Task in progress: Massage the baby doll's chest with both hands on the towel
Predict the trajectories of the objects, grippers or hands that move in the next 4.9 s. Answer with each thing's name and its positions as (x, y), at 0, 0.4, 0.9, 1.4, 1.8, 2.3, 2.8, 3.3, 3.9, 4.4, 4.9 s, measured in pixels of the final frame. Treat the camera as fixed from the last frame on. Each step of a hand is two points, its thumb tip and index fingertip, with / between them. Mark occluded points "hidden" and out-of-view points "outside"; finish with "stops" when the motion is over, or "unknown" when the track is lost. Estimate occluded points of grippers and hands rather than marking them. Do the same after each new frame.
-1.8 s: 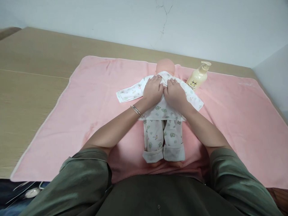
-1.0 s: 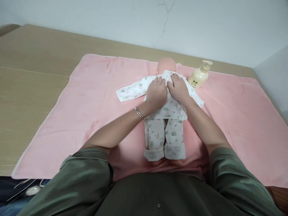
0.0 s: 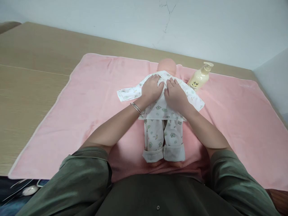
left hand: (161, 83)/(161, 77) (165, 86)/(165, 86) (166, 86)/(163, 85) (165, 83)/(161, 82) (165, 85)/(165, 80) (165, 86)/(162, 82) (162, 81)/(160, 76) (164, 82)/(159, 79) (162, 83)/(158, 80) (164, 83)/(164, 80) (166, 81)/(163, 76)
right hand: (166, 89)/(166, 80) (169, 83)/(169, 76) (168, 83)/(171, 77) (167, 84)/(170, 77) (166, 85)/(168, 77) (168, 84)/(168, 78) (167, 87)/(166, 81) (167, 85)/(168, 77) (167, 87)/(167, 87) (167, 86)/(167, 81) (166, 86)/(167, 78)

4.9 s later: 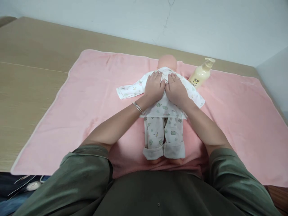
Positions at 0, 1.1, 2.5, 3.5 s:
left hand: (166, 78)/(163, 73) (163, 81)/(162, 75) (184, 46)/(195, 49) (162, 56)/(178, 62)
right hand: (166, 83)/(167, 75) (169, 81)/(165, 73) (207, 62)/(205, 52) (199, 69)/(206, 58)

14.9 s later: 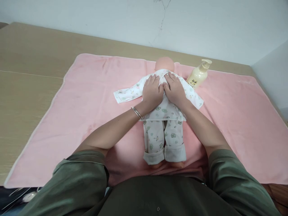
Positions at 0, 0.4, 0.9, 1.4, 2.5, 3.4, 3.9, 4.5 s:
left hand: (163, 83)/(161, 76) (162, 83)/(160, 77) (160, 82)/(159, 75) (165, 86)/(162, 79) (161, 83)/(160, 76) (158, 83)/(159, 78) (166, 77)/(166, 72) (194, 53)/(198, 54)
right hand: (164, 83)/(163, 75) (164, 83)/(168, 74) (164, 87)/(163, 78) (166, 82)/(167, 74) (165, 85)/(165, 76) (165, 83)/(163, 72) (188, 81)/(183, 65) (200, 67)/(195, 60)

